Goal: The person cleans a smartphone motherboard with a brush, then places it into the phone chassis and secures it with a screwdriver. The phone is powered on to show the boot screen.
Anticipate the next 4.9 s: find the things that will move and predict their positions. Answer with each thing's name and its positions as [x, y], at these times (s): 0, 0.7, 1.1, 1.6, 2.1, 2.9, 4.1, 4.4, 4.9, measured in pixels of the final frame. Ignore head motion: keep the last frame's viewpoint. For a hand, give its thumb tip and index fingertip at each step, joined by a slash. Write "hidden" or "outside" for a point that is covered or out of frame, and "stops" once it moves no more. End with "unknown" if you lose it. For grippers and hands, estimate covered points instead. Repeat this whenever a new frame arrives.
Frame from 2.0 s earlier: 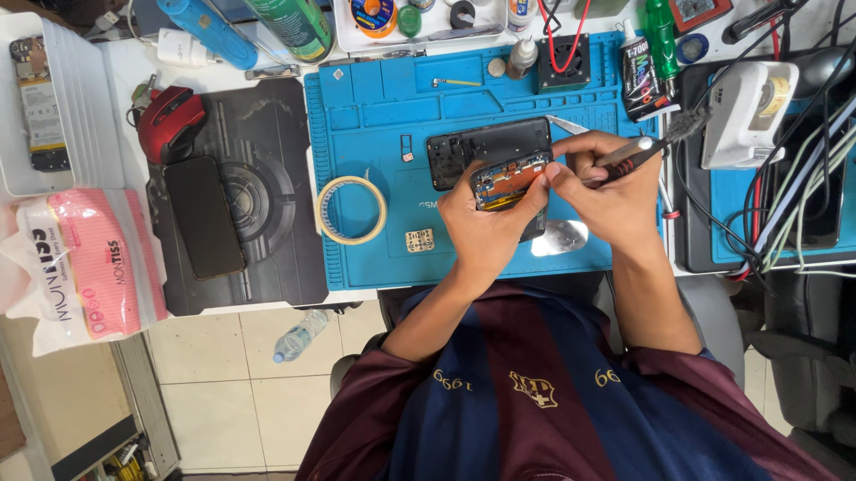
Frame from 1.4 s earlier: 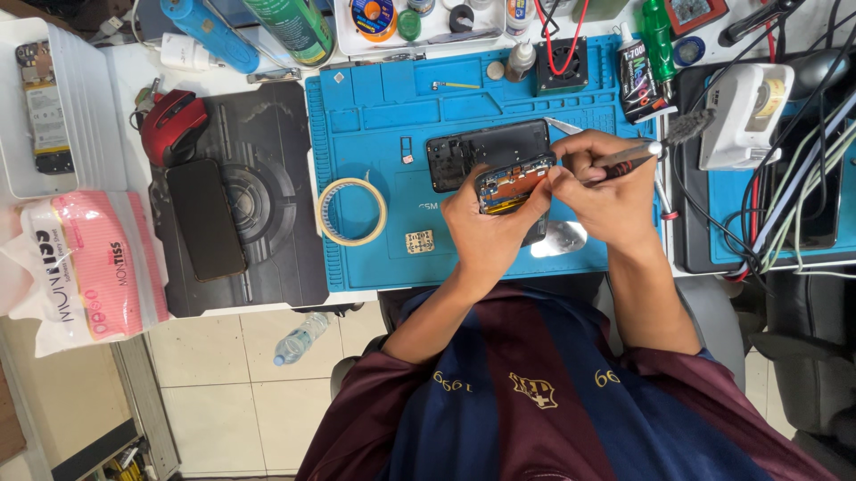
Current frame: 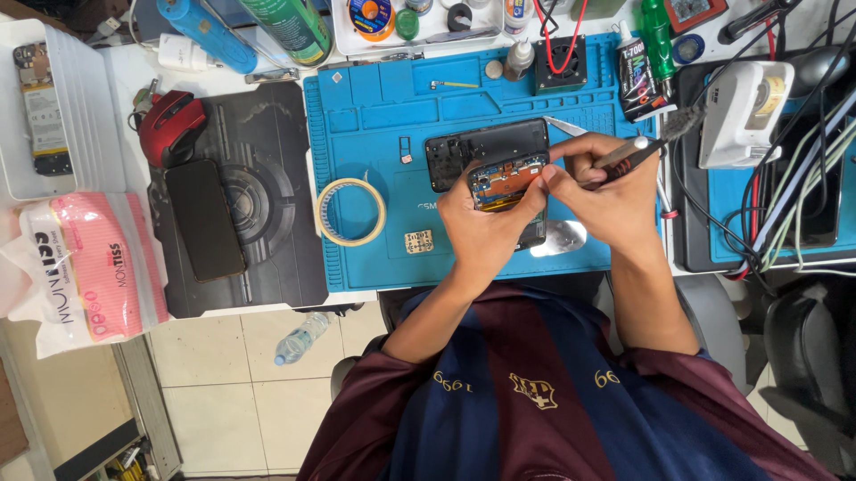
right hand: [548, 170]/[551, 157] [548, 168]/[549, 155] [547, 171]/[548, 161] [544, 170]/[547, 156] [545, 170]/[548, 159] [546, 173]/[547, 156] [550, 183]/[555, 167] [553, 185]/[553, 162] [554, 193]/[548, 166]

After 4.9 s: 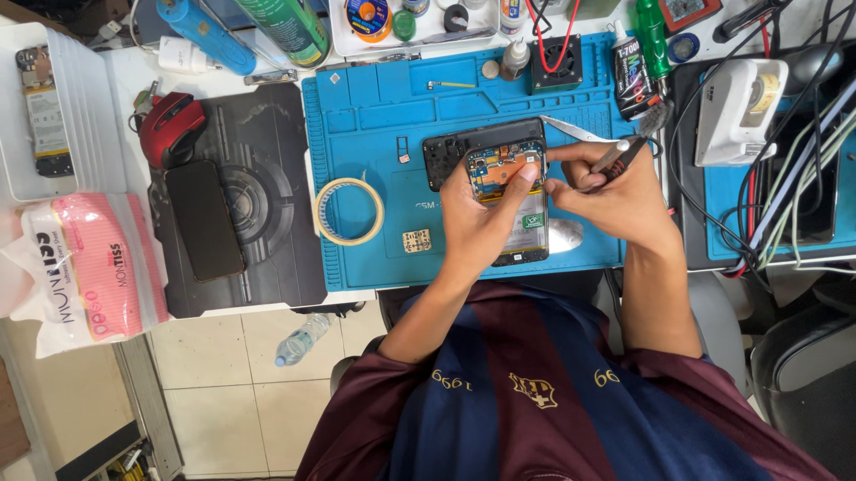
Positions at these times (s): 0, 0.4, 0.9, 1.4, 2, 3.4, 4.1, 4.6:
opened smartphone with exposed motherboard: [511, 202] [511, 202] [512, 196] [536, 193] [535, 183] [521, 177] [537, 195] [542, 197]
black and red toothbrush: [633, 147] [633, 144] [638, 137] [653, 132] [665, 143] [676, 146] [599, 201] [605, 202]
silver precision screwdriver: [606, 160] [606, 157] [612, 148] [621, 145] [626, 154] [621, 140] stops
left hand: [531, 170]/[522, 154] [530, 170]/[524, 154] [516, 168]/[515, 153] [520, 176]/[519, 142] [520, 166]/[524, 142] [505, 170]/[504, 131] [520, 200]/[508, 142] [523, 204]/[518, 147]
right hand: [552, 190]/[545, 163] [550, 184]/[547, 162] [548, 169]/[549, 152] [556, 148]/[566, 147] [565, 146]/[569, 145] [661, 148]/[671, 119] [598, 221]/[559, 196] [604, 220]/[564, 197]

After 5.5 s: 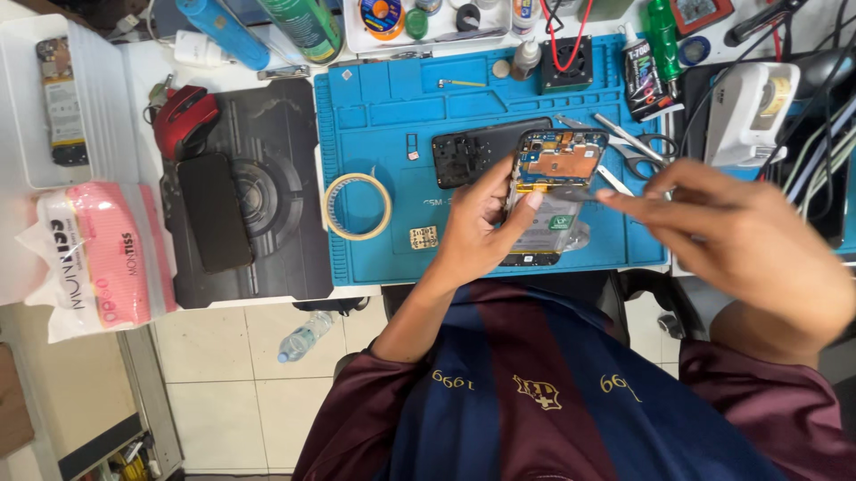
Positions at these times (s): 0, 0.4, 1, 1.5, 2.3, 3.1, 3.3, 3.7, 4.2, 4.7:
opened smartphone with exposed motherboard: [550, 198] [557, 203] [532, 195] [528, 196] [526, 186] [530, 194] [529, 194] [534, 200] stops
black and red toothbrush: [635, 203] [622, 208] [651, 179] [595, 182] [659, 183] [617, 196] [605, 199] [612, 204] stops
left hand: [536, 199]/[533, 148] [539, 207]/[535, 152] [530, 168]/[535, 140] [530, 165]/[532, 154] [527, 171]/[527, 149] [533, 192]/[514, 130] [530, 192]/[511, 130] [534, 199]/[516, 129] stops
right hand: [647, 229]/[604, 200] [629, 230]/[592, 202] [640, 199]/[635, 154] [587, 203]/[584, 159] [563, 200]/[574, 151] [622, 217]/[587, 172] [644, 225]/[573, 184] [644, 234]/[581, 193] [633, 242]/[573, 195] [633, 245]/[575, 200]

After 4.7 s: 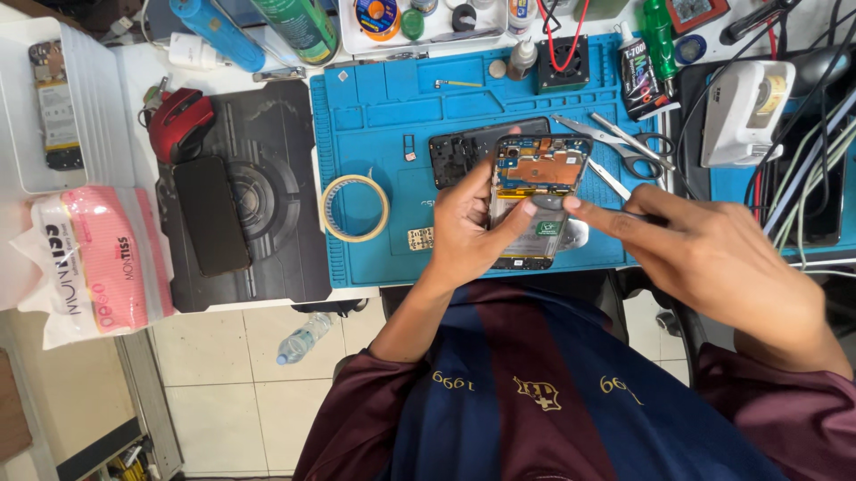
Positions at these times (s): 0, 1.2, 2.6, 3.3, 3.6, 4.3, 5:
black and red toothbrush: [609, 211] [613, 166] [592, 210] [606, 191] [608, 188] [612, 191] [620, 195]
left hand: [533, 204]/[514, 133] [536, 174]/[532, 155] [534, 192]/[523, 151] [540, 196]/[528, 154] [543, 193]/[526, 155] [542, 195]/[515, 139] [547, 199]/[515, 141]
right hand: [631, 246]/[573, 201] [556, 204]/[575, 150] [599, 230]/[590, 200] [673, 213]/[603, 175] [677, 205]/[608, 172] [680, 209]/[612, 178] [673, 213]/[621, 185]

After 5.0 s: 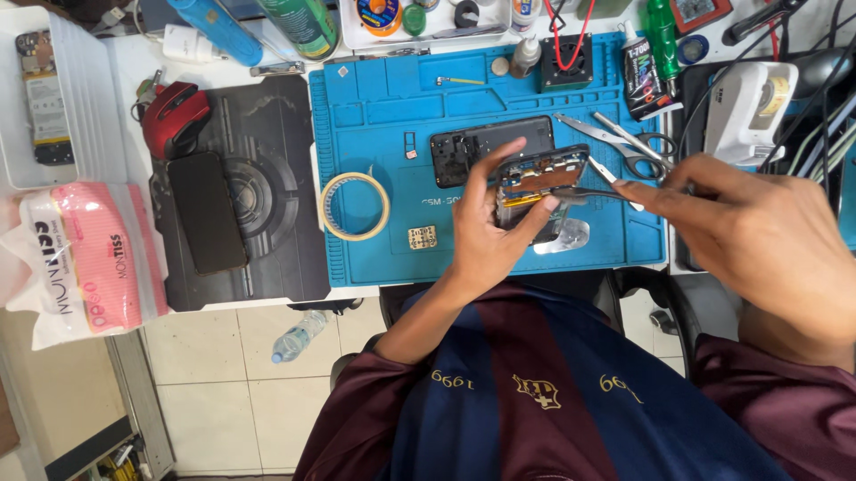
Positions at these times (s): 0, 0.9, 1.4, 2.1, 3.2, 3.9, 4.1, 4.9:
black and red toothbrush: [626, 198] [624, 161] [630, 148] [614, 141] [598, 138] [592, 134] [591, 137] [594, 146]
left hand: [551, 201]/[520, 141] [547, 189]/[525, 137] [522, 182]/[511, 146] [527, 181]/[520, 147] [524, 178]/[514, 149] [521, 170]/[511, 144] [522, 171]/[512, 143] [527, 174]/[514, 147]
right hand: [679, 216]/[627, 187] [564, 186]/[578, 162] [550, 178]/[569, 142] [547, 171]/[566, 143] [537, 176]/[555, 146] stops

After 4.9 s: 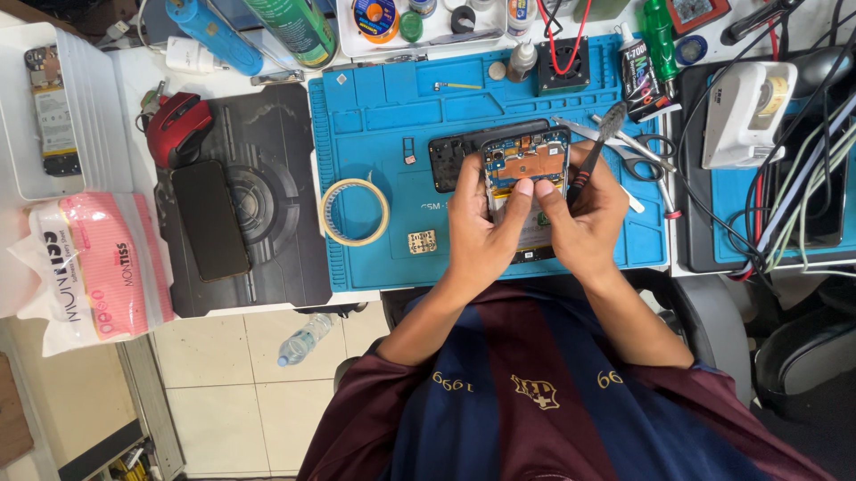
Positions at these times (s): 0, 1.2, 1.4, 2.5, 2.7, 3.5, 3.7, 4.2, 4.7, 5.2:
opened smartphone with exposed motherboard: [526, 194] [532, 196] [533, 193] [536, 192] [535, 192] [534, 189] [534, 190] [539, 192] [521, 204] [547, 195]
black and red toothbrush: [593, 155] [602, 150] [600, 144] [606, 156] [607, 154] [609, 148] [607, 147] [613, 144] [584, 177] [611, 145]
left hand: [526, 183]/[513, 156] [523, 182]/[517, 152] [527, 181]/[522, 152] [533, 183]/[530, 160] [528, 178]/[530, 157] [528, 175]/[527, 152] [527, 174]/[529, 150] [534, 178]/[528, 142] [521, 162]/[520, 152] [512, 183]/[524, 151]
right hand: [541, 183]/[552, 152] [539, 180]/[554, 156] [538, 173]/[550, 153] [550, 171]/[556, 149] [549, 172]/[556, 150] [554, 175]/[559, 142] [552, 174]/[554, 147] [548, 172]/[558, 155] [527, 191]/[542, 172] [558, 166]/[548, 139]

